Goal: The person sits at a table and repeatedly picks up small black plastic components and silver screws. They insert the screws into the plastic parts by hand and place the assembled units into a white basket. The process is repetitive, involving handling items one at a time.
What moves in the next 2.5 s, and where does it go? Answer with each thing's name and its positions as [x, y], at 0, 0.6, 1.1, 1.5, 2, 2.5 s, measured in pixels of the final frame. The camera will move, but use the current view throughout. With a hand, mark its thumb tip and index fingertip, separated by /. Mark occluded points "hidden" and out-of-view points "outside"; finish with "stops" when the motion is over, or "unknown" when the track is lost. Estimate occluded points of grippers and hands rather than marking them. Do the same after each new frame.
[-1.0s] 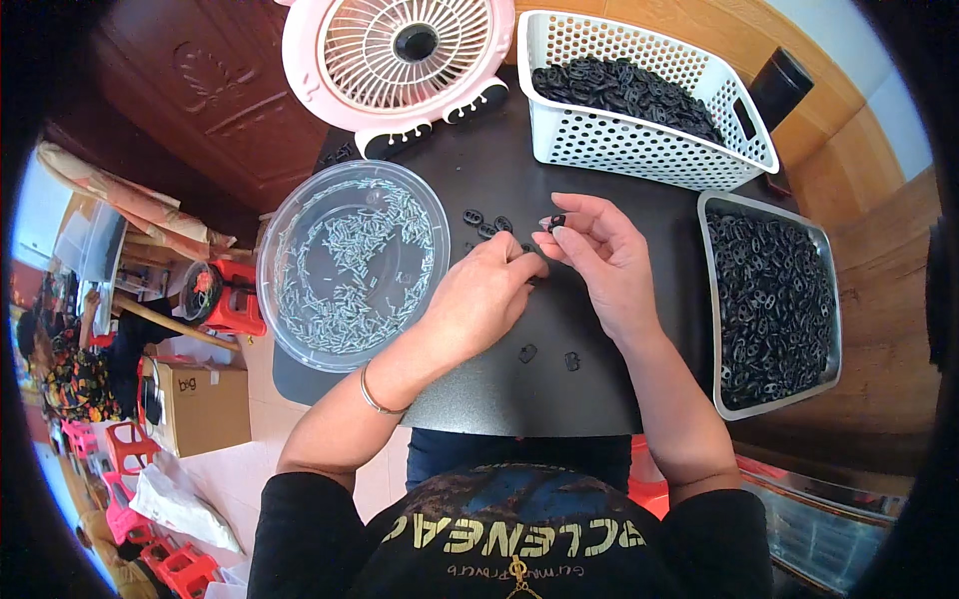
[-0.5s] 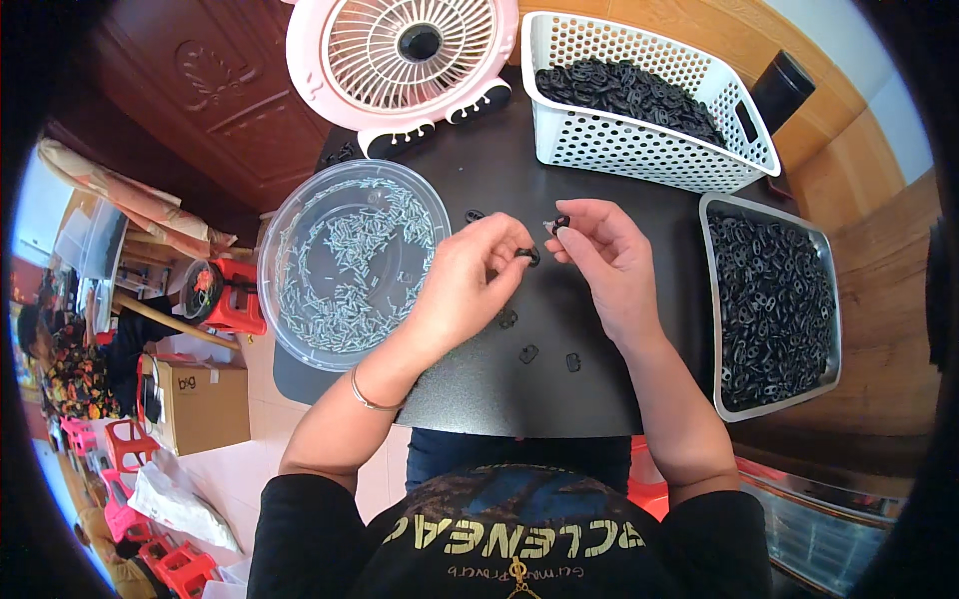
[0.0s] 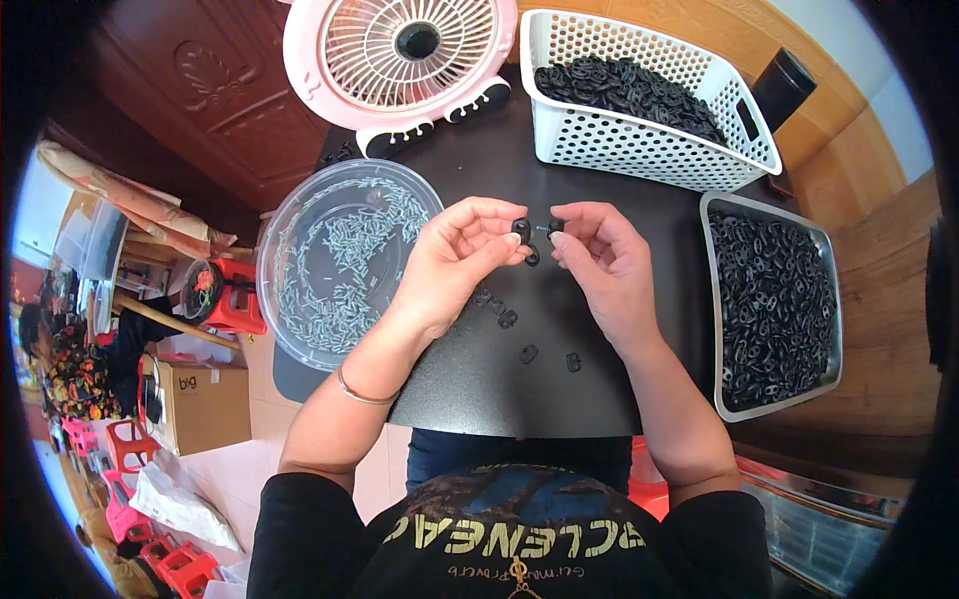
right hand: [559, 240]/[558, 215] [554, 247]/[552, 224] [554, 250]/[552, 227] [550, 251]/[548, 231] stops

